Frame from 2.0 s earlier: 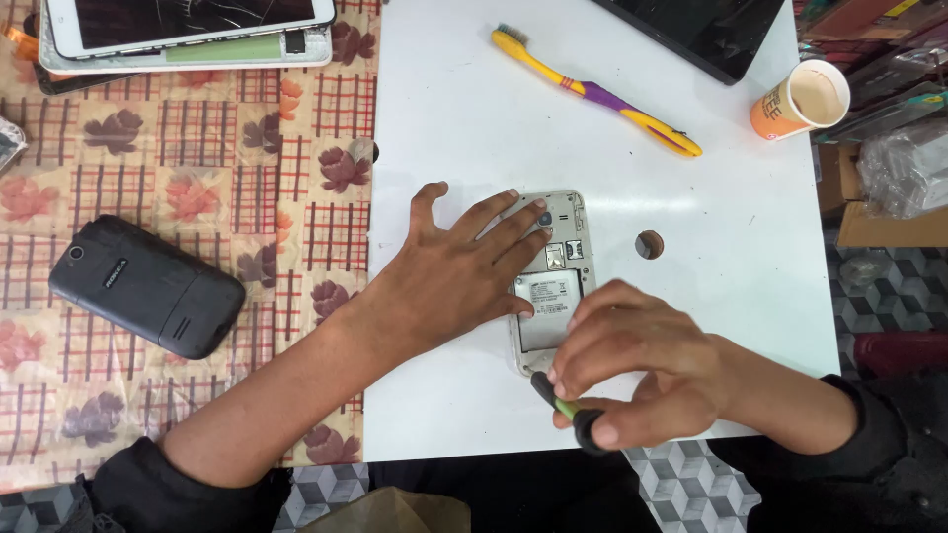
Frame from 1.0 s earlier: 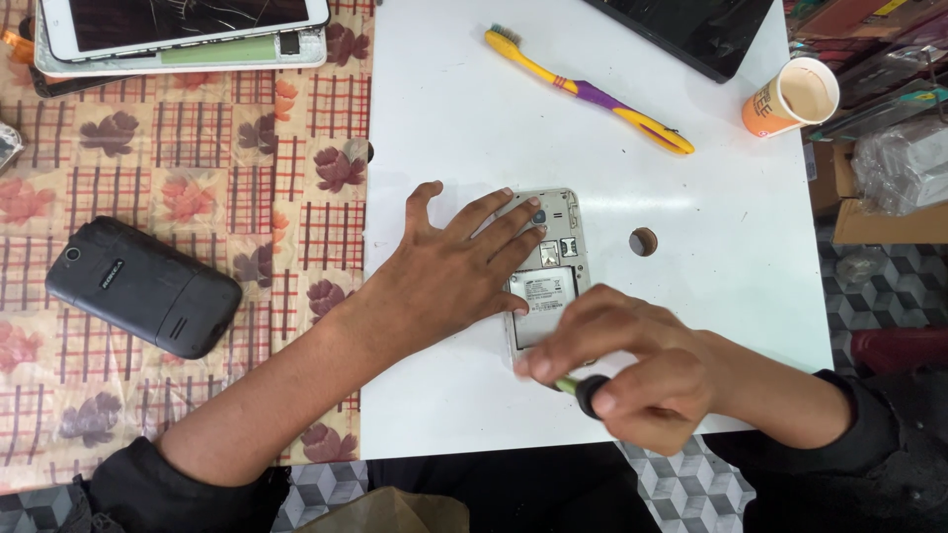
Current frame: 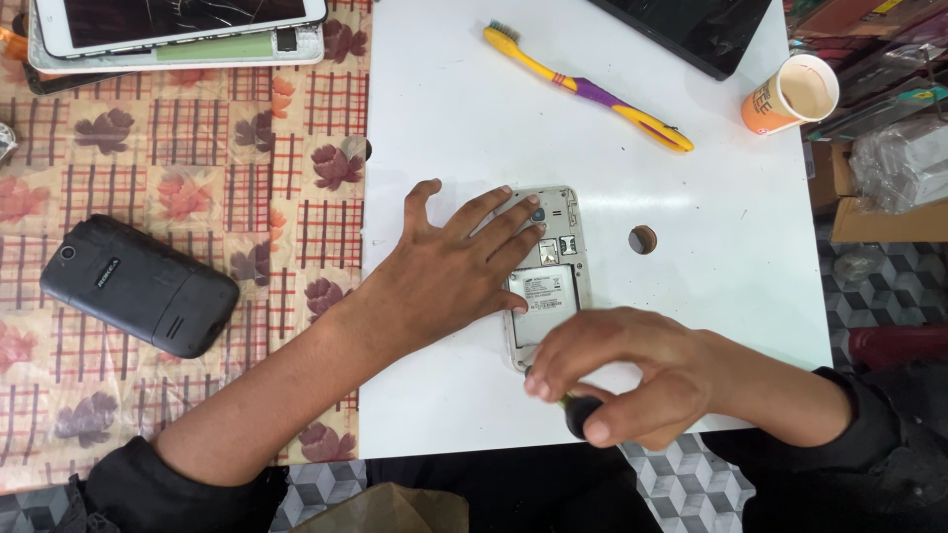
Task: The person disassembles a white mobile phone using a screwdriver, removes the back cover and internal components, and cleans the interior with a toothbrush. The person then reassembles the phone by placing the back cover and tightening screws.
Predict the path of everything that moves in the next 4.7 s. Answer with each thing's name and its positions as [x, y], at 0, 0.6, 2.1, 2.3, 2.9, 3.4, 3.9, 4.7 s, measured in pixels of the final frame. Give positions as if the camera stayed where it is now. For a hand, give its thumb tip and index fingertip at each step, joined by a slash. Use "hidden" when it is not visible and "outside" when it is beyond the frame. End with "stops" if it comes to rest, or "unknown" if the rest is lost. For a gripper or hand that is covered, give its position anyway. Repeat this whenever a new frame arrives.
green and black screwdriver: [572, 406] [564, 394] [637, 188] [624, 193] [614, 198] [595, 215] [601, 210] [607, 195]
left hand: [520, 314]/[529, 236] [521, 314]/[531, 234] [379, 204]/[426, 167] [375, 214]/[426, 166] [522, 296]/[514, 205] stops
right hand: [569, 420]/[581, 428] [550, 389]/[570, 399] [617, 204]/[710, 152] [602, 211]/[689, 157] [596, 217]/[671, 165] [579, 237]/[616, 196] [581, 224]/[645, 181] [589, 221]/[667, 165]

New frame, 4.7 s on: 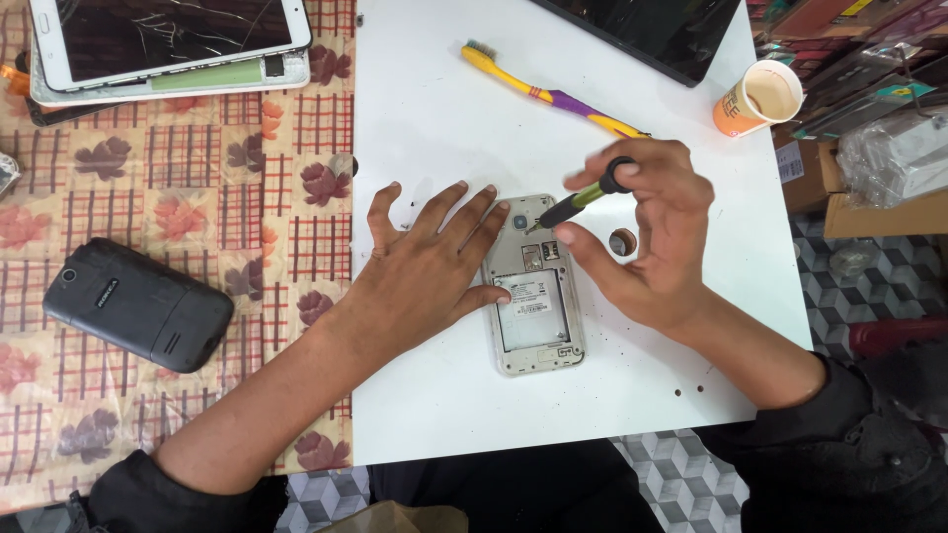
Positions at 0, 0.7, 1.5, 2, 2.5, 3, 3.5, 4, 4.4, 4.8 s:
right hand: [562, 227]/[626, 171] [548, 227]/[601, 166] [552, 234]/[595, 178] [563, 228]/[607, 184] [550, 238]/[604, 190] [564, 228]/[610, 178] [566, 231]/[614, 184] [566, 230]/[611, 185] [543, 238]/[591, 172] [554, 230]/[603, 171]

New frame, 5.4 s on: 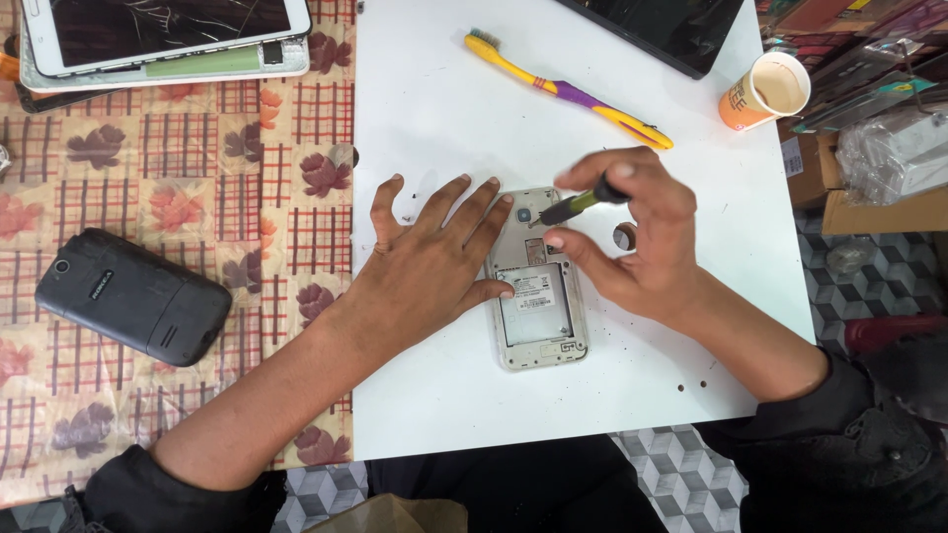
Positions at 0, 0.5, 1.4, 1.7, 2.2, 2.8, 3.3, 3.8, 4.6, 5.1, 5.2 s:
green and black screwdriver: [575, 204] [580, 202] [660, 241] [563, 324] [553, 351] [570, 342] [566, 340] [567, 334] [562, 356] stops
opened phone body: [535, 284] [536, 284] [540, 281] [540, 281] [533, 279] [533, 258] [528, 256] [528, 228] [530, 248] stops
white phone back frame: [532, 258] [533, 257] [537, 255] [537, 255] [531, 253] [528, 229] [525, 228] [525, 202] [524, 221] stops
left hand: [510, 296]/[501, 208] [511, 296]/[499, 211] [372, 178]/[389, 179] [364, 200]/[375, 228] [373, 206]/[378, 224] [434, 280]/[467, 169] [437, 220]/[435, 147] [503, 278]/[525, 259] [506, 302]/[516, 278] stops
right hand: [552, 230]/[615, 168] [561, 222]/[614, 163] [645, 244]/[692, 203] [578, 392]/[561, 307] [563, 374]/[562, 332] [578, 354]/[557, 304] [581, 347]/[549, 302] [550, 319]/[563, 282] [574, 325]/[556, 301] [568, 327]/[566, 298] [572, 316]/[568, 295]

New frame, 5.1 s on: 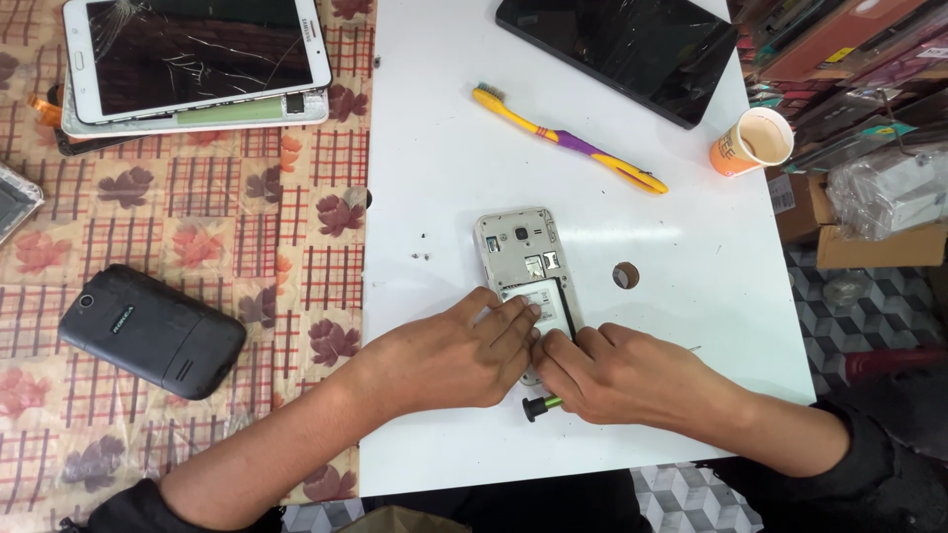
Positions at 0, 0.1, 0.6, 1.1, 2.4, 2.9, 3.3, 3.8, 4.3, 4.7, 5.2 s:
green and black screwdriver: [554, 401] [552, 403] [615, 399] [643, 375] [566, 421] [558, 430] [572, 422] [599, 436] [651, 307] [626, 240] [689, 184]
opened phone body: [529, 296] [528, 297] [538, 303] [538, 302] [525, 319] [531, 325] [528, 324] [535, 327] stops
white phone back frame: [524, 271] [523, 271] [526, 274] [530, 273] [357, 155] [313, 152] stops
L-shaped circuit board: hidden hidden hidden hidden [560, 316] [568, 327] [539, 400] [558, 412] [613, 296] [588, 229] [593, 232]
left hand: [508, 344]/[512, 326] [509, 345]/[512, 323] [523, 353]/[528, 329] [507, 366]/[520, 329] [393, 190]/[389, 179] [404, 208]/[384, 158] [507, 320]/[509, 250] [504, 311]/[505, 260] [505, 311]/[509, 257] [494, 305]/[507, 259] [490, 304]/[506, 258]
right hand: [565, 369]/[562, 339] [569, 357]/[564, 337] [575, 404]/[566, 341] [586, 374]/[567, 332] [532, 406]/[527, 372] [538, 406]/[546, 386] [542, 422]/[548, 386] [559, 425]/[555, 395] [598, 308]/[591, 288] [617, 240]/[590, 221] [658, 198]/[659, 180]

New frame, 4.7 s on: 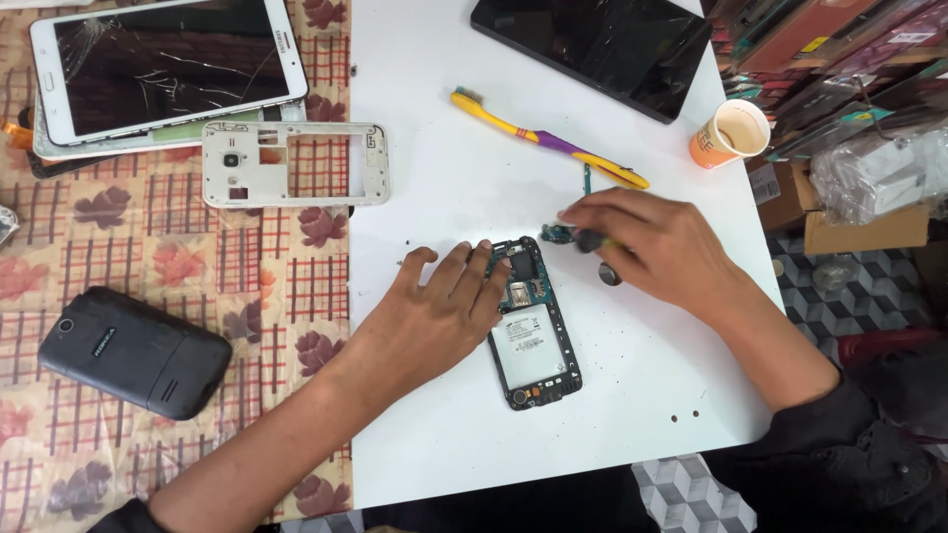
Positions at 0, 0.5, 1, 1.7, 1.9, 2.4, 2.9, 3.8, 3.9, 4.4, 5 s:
green and black screwdriver: [604, 243] [656, 184] [600, 141] [599, 132] [589, 167] stops
yellow and purple toothbrush: [550, 141] [550, 141] [550, 141] [550, 141] [553, 156] [630, 209] [621, 173] [582, 286] [587, 301] [593, 321] [578, 294]
opened phone body: [527, 323] [525, 323] [528, 324] [524, 322] [525, 322] [530, 321] [525, 324] [522, 326] [521, 327] [514, 336] [515, 339]
phone main circuit board: [520, 283] [517, 286] [519, 286] [516, 287] [517, 286] [517, 287] [450, 198] [436, 193] stops
left hand: [482, 310]/[493, 263] [479, 309]/[492, 262] [465, 311]/[496, 266] [472, 309]/[494, 264] [469, 310]/[493, 265] [485, 314]/[493, 265] [395, 231]/[416, 199] [516, 375]/[500, 237] [513, 380]/[500, 242] [504, 393]/[505, 233] [505, 397]/[493, 225]
right hand: [601, 238]/[573, 221] [639, 196]/[639, 177] [620, 177]/[592, 136] [598, 187]/[593, 151] [610, 169]/[607, 152] [665, 214]/[666, 210] [654, 201]/[647, 196] [612, 296]/[613, 282] [617, 308]/[623, 290] [630, 333]/[634, 318] [605, 315]/[616, 292]

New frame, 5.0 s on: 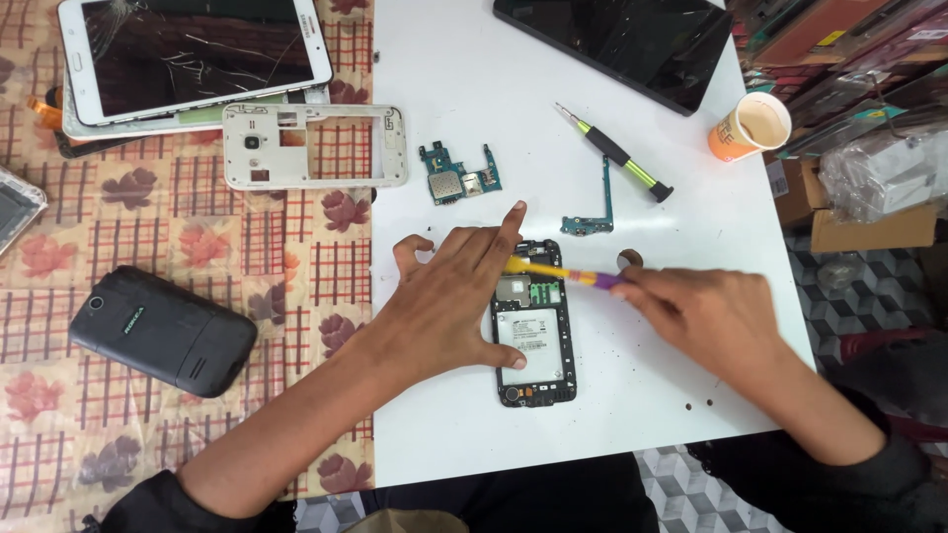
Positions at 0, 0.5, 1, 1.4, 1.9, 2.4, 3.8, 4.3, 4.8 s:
yellow and purple toothbrush: [595, 278] [615, 277] [650, 368] [624, 433] [678, 287] [594, 212] [540, 448] [541, 456] [542, 456]
L-shaped circuit board: [598, 222] [598, 222] [598, 222] [598, 222] [598, 222] [599, 233] [564, 385] stops
left hand: [520, 379]/[513, 208] [521, 377]/[517, 212] [522, 372]/[519, 223] [525, 371]/[520, 223] [522, 367]/[524, 228] [524, 367]/[527, 228] [530, 391]/[526, 251] [530, 400]/[525, 259] [526, 400]/[525, 261]
right hand: [620, 301]/[631, 279] [646, 302]/[658, 284] [682, 397]/[696, 371] [658, 460]/[664, 417] [718, 311]/[727, 300] [605, 247]/[633, 244] [582, 425]/[562, 391] stops

